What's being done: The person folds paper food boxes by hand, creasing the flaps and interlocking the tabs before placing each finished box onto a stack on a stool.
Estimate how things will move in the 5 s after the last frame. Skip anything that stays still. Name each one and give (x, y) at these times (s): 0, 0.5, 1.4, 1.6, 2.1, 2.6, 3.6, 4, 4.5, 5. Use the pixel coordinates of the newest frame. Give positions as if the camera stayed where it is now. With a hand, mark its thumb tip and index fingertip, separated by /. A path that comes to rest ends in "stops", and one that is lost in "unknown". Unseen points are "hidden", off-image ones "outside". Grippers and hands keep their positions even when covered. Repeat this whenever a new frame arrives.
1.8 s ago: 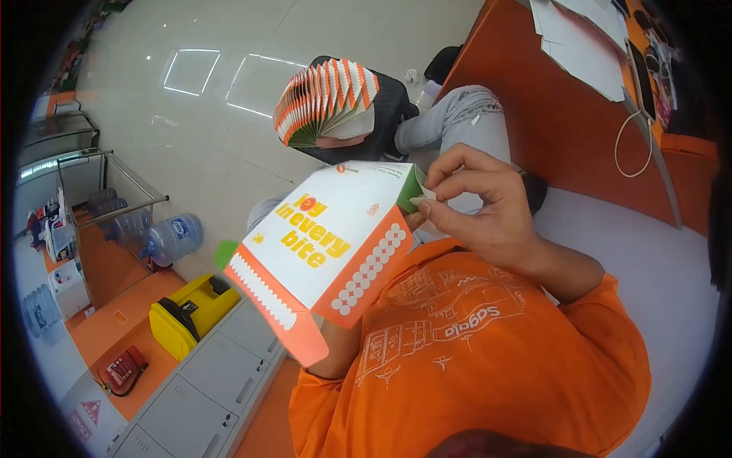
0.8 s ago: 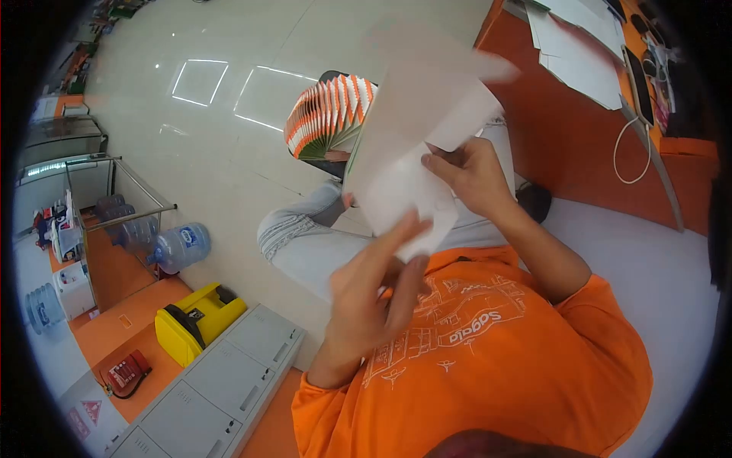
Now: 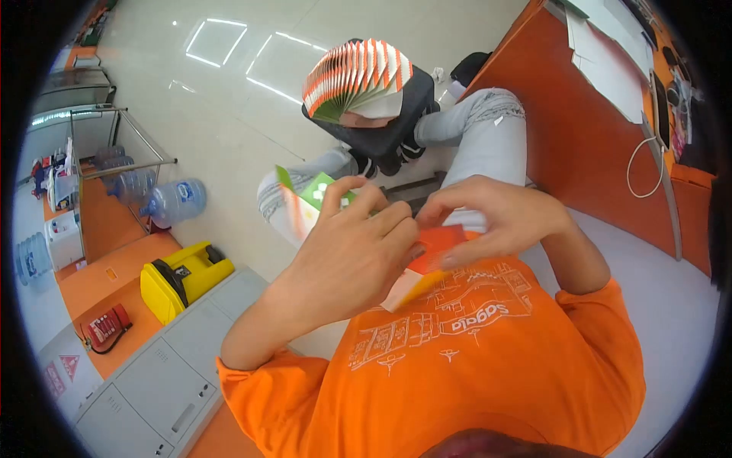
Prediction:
orange, white and green paper food box: (409, 246) (413, 272) (401, 274) (396, 290) (401, 294) (412, 288) (415, 226) (414, 222) (412, 221) (432, 229)
left hand: (405, 252)/(404, 245) (394, 267)/(385, 261) (411, 282)/(415, 287) (420, 262)/(424, 269) (441, 266)/(442, 273) (452, 261)/(450, 267) (422, 243)/(430, 228) (422, 231)/(428, 222) (426, 234)/(430, 221) (444, 258)/(446, 246)
right hand: (448, 250)/(424, 223) (460, 280)/(450, 278) (429, 274)/(441, 252) (433, 252)/(445, 242) (460, 246)/(459, 248) (461, 253)/(464, 252) (445, 260)/(448, 242) (444, 254)/(445, 237) (441, 254)/(443, 238) (458, 241)/(459, 233)

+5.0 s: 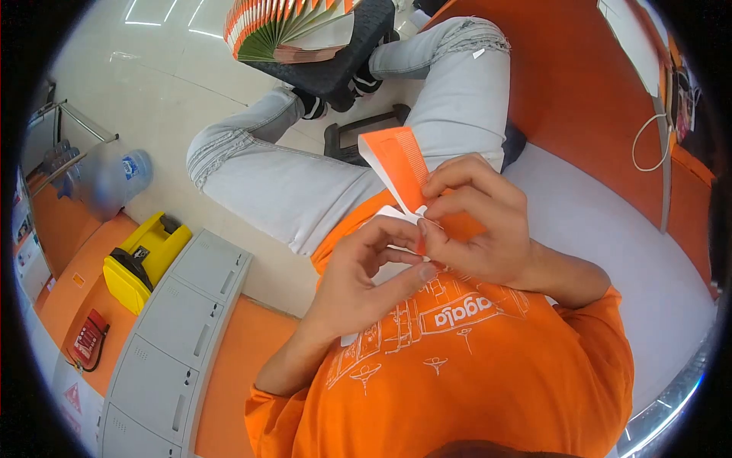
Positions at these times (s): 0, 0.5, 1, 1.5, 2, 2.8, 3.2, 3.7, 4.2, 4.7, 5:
orange, white and green paper food box: (398, 206) (397, 211) (400, 222) (421, 218) (439, 218) (441, 216) stops
left hand: (417, 248)/(418, 228) (416, 225)/(415, 232) (425, 209)/(424, 214) (454, 211)/(447, 212) (464, 189)/(461, 193) (463, 189)/(460, 191) (462, 192)/(460, 192) (466, 189)/(462, 188) (468, 192)/(463, 191) (468, 189)/(464, 188) (463, 193)/(462, 191)
right hand: (435, 221)/(438, 213) (435, 216)/(447, 207) (451, 194)/(462, 184) (473, 200)/(476, 199) (474, 185)/(475, 189) (471, 185)/(469, 190) (471, 185)/(473, 191) (472, 181)/(468, 190) (467, 187)/(467, 193) stops

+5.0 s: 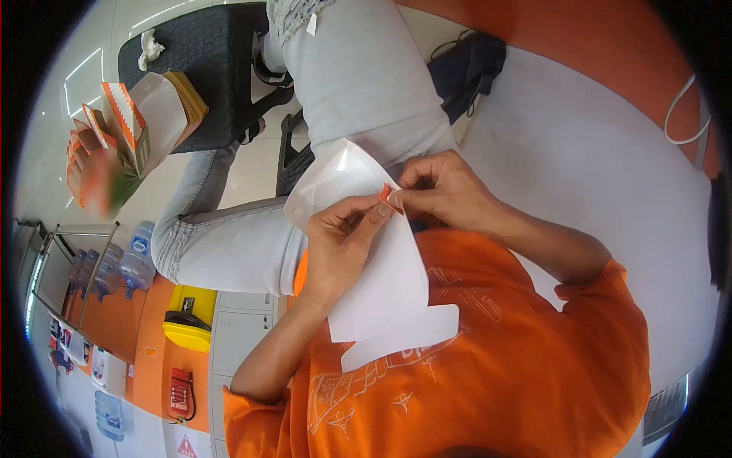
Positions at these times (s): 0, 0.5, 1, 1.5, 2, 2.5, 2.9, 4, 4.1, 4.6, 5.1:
orange, white and green paper food box: (369, 252) (364, 253) (320, 249) (273, 310) (290, 320) (275, 332) (274, 333) (264, 341) stops
left hand: (385, 210)/(389, 201) (385, 203)/(388, 200) (324, 262)/(330, 262) (317, 341)/(319, 323) (344, 356)/(343, 339) (306, 363)/(315, 355) (277, 360)/(306, 358) (297, 362)/(294, 353) (300, 365)/(293, 353) (302, 361)/(299, 356) (292, 365)/(290, 356)
right hand: (395, 197)/(400, 202) (396, 199)/(404, 202) (372, 264)/(374, 218) (312, 318)/(294, 320) (325, 356)/(302, 321) (322, 361)/(311, 345) (326, 364)/(307, 361) (305, 364)/(295, 353) (306, 360)/(291, 355) (317, 354)/(302, 351) (313, 355)/(300, 354)

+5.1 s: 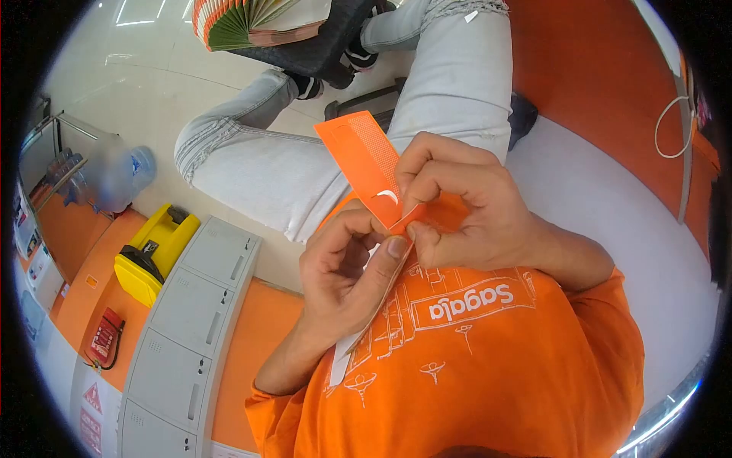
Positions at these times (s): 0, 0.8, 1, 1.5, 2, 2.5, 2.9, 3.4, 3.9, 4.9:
orange, white and green paper food box: (373, 200) (371, 196) (374, 195) (376, 198) (380, 218) (392, 205) (396, 204) (397, 201) (399, 200) (415, 188)
left hand: (398, 238)/(400, 226) (396, 230)/(398, 216) (398, 228)/(400, 213) (414, 241)/(404, 235) (434, 244)/(430, 239) (438, 224)/(432, 218) (440, 227)/(438, 220) (440, 226)/(433, 222) (432, 220)/(425, 219) (449, 183)/(447, 187)
right hand: (421, 234)/(422, 218) (416, 229)/(415, 211) (418, 230)/(418, 212) (423, 228)/(423, 205) (436, 220)/(454, 203) (449, 199)/(468, 188) (459, 191)/(474, 185) (463, 189)/(476, 187) (463, 186)/(481, 189) (467, 180)/(463, 189)

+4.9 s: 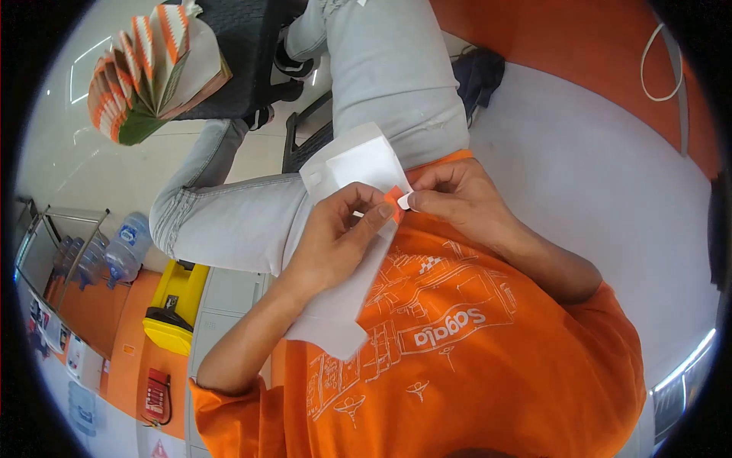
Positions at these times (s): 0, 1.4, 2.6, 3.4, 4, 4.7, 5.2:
orange, white and green paper food box: (355, 223) (348, 232) (299, 183) (289, 284) (228, 315) (237, 288) (237, 260)
left hand: (388, 208)/(390, 210) (378, 210)/(379, 197) (362, 269)/(366, 245) (306, 307)/(234, 275) (217, 327)/(227, 334) (261, 348)/(264, 322) (281, 336)/(281, 322)
right hand: (410, 197)/(410, 205) (394, 212)/(391, 207) (377, 156)/(383, 96) (346, 265)/(331, 224) (291, 330)/(271, 332) (319, 343)/(300, 343) (320, 331)/(302, 330)

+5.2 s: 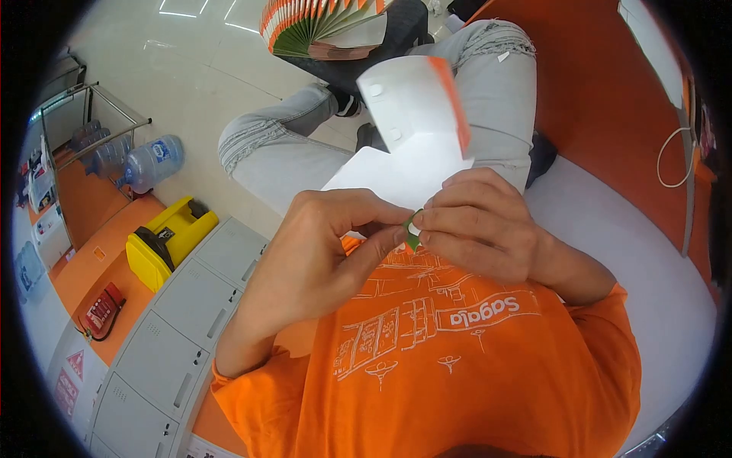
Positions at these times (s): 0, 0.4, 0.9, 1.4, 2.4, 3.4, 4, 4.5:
orange, white and green paper food box: (406, 155) (408, 152) (395, 179) (411, 187) (399, 169) (441, 196) (398, 123) (412, 136)
left hand: (397, 237)/(405, 224) (406, 234)/(414, 216) (402, 251)/(406, 227) (378, 230)/(370, 204) (420, 221)/(415, 215) (457, 210)/(452, 187) (437, 162)/(433, 147) (446, 157)/(445, 140)
right hand: (431, 246)/(430, 231) (432, 238)/(432, 225) (427, 238)/(418, 229) (450, 242)/(444, 236) (471, 168)/(480, 162) (479, 214)/(471, 184) (473, 162)/(476, 145) (471, 159)/(466, 139)

